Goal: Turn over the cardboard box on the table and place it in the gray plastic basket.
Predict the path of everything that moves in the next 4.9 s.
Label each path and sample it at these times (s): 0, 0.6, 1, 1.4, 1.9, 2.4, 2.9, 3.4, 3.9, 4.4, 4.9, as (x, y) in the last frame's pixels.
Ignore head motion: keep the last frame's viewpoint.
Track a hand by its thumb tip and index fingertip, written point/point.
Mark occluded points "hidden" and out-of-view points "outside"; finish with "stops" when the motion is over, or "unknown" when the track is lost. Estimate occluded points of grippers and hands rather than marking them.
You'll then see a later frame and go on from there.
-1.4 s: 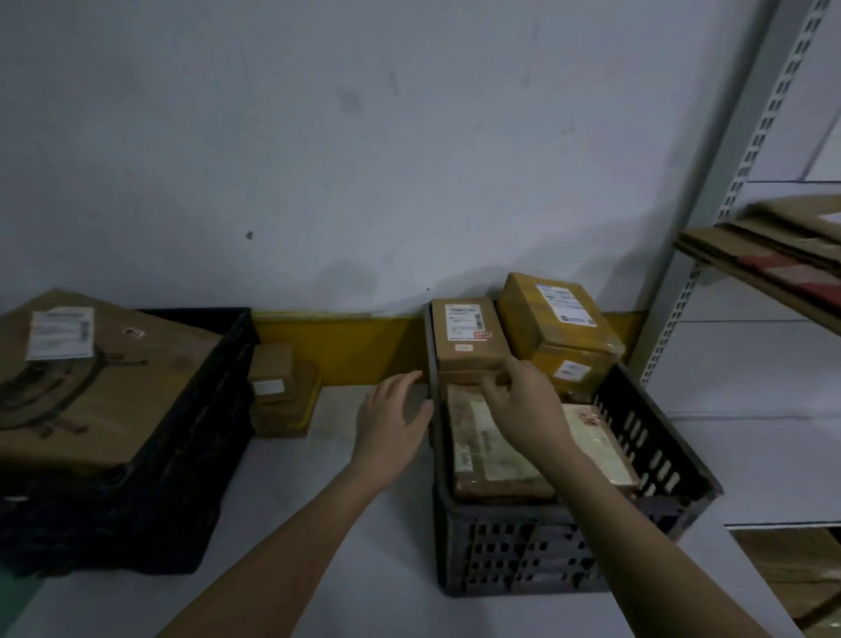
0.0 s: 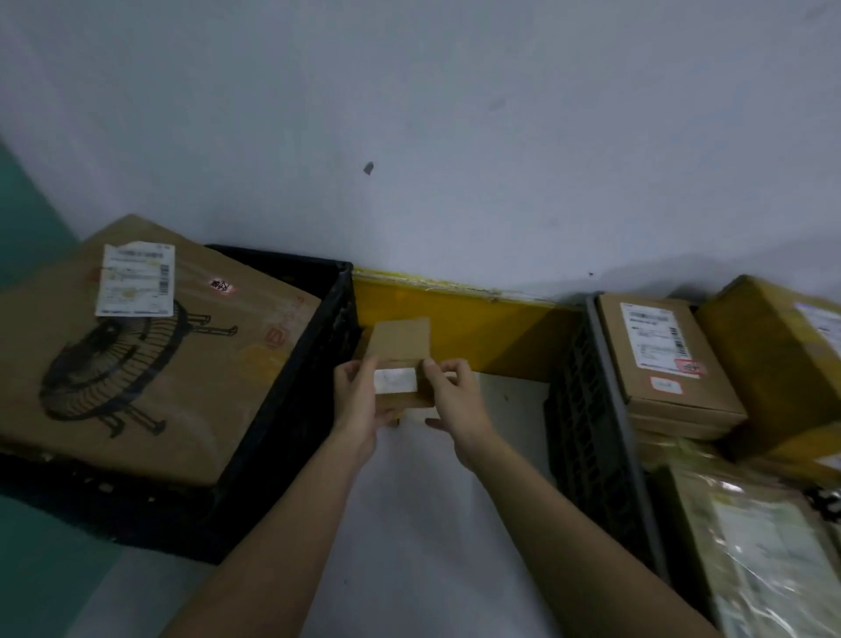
small cardboard box with handwritten label: (398, 363) (620, 461) (716, 543) (825, 573) outside (801, 403) (757, 326) (733, 318) stops
medium cardboard box with yellow tape: (383, 389) (383, 389) (383, 389) (383, 389) (383, 389) (383, 389) (383, 389) (413, 359) (389, 368) (423, 384) (500, 362)
left hand: (380, 356)/(371, 363) (519, 434)/(492, 381) (627, 481)/(623, 448) (792, 550)/(632, 468) (817, 549)/(698, 470) (792, 519)/(722, 418) (550, 384)/(524, 343) (420, 375)/(391, 349) (379, 402)/(349, 383) (415, 394)/(388, 387) (485, 386)/(432, 362)
right hand: (427, 358)/(429, 372) (654, 459)/(605, 447) outside/(717, 509) outside outside (790, 428)/(827, 367) (734, 313)/(774, 300) (512, 323)/(520, 315) (397, 393)/(416, 387) (449, 396)/(456, 395) (540, 390)/(560, 367)

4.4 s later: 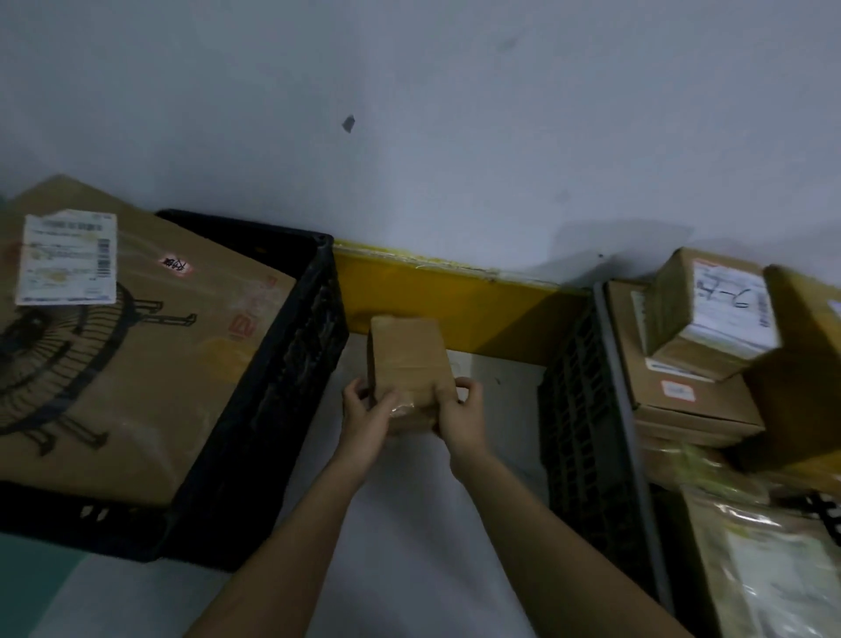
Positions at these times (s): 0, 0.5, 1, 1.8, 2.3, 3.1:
medium cardboard box with yellow tape: (409, 371) (494, 367) (739, 399) outside outside outside
left hand: (399, 384)/(371, 375) (478, 400)/(418, 367) (611, 385)/(545, 327) (832, 357)/(555, 220) outside/(721, 413) outside/(734, 427)
right hand: (436, 386)/(444, 384) (540, 403)/(561, 372) outside/(736, 401) outside outside outside

